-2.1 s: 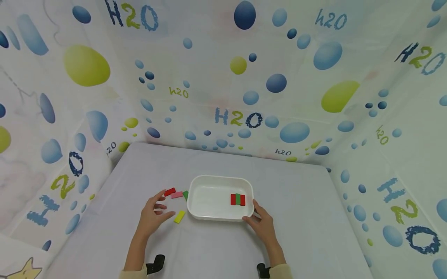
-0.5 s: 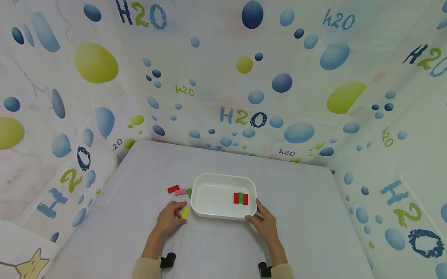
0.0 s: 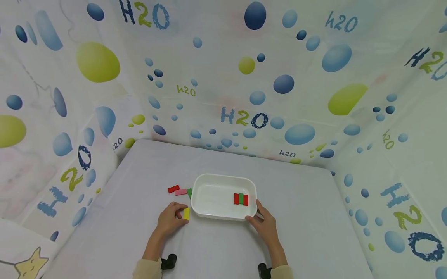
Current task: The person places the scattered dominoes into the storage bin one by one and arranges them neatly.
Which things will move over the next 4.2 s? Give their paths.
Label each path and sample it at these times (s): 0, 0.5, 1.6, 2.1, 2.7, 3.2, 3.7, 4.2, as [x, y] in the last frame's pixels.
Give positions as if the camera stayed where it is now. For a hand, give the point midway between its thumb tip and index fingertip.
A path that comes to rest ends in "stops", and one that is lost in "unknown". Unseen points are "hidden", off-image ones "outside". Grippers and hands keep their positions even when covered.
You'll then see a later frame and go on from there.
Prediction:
yellow domino: [186, 213] [187, 212] [183, 210] [176, 204] [186, 190] [215, 186] [227, 188] [231, 193]
left hand: [182, 213] [183, 214] [179, 209] [171, 204] [182, 190] [210, 185] [221, 187] [225, 192]

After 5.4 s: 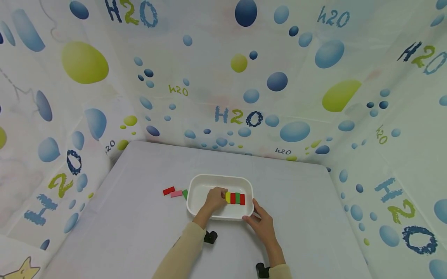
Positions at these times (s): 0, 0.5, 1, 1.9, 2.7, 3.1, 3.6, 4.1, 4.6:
left hand: [221, 196] [221, 196] [221, 187] [156, 174] [159, 189] stops

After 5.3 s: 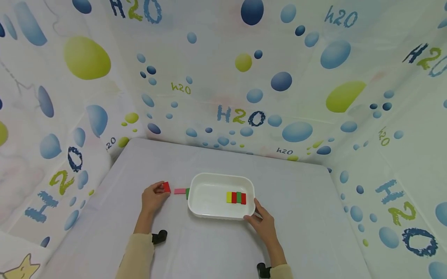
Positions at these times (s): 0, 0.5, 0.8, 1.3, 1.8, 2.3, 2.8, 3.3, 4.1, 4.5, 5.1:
red domino: [167, 188] [169, 181] [180, 175] [206, 178] [219, 186] [221, 190] [223, 193] [224, 195] stops
left hand: [161, 187] [163, 181] [174, 175] [201, 178] [213, 186] [215, 190] [217, 192] [217, 194] [218, 196] [218, 195] [217, 181]

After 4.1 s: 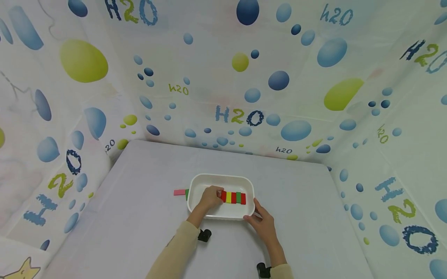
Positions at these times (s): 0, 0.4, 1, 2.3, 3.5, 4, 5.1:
left hand: [217, 196] [217, 195] [216, 182] [170, 191] [173, 193] [173, 194] [166, 192]

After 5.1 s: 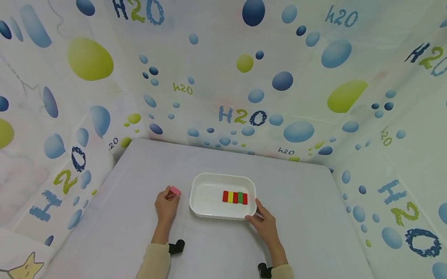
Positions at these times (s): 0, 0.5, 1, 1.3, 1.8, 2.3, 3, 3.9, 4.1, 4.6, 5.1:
pink domino: [175, 191] [174, 188] [178, 177] [186, 173] [204, 176] [216, 183] [219, 192] stops
left hand: [168, 191] [166, 188] [171, 176] [179, 172] [198, 175] [209, 182] [214, 190] [215, 194] [215, 194] [217, 189] [218, 190]

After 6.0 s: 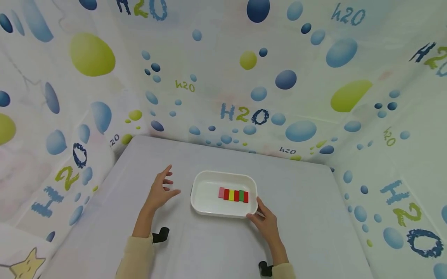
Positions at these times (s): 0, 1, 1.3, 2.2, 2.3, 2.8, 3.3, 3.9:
left hand: [170, 178] [184, 188] [185, 188] [188, 189] [188, 190] [188, 190] [184, 188] [182, 187]

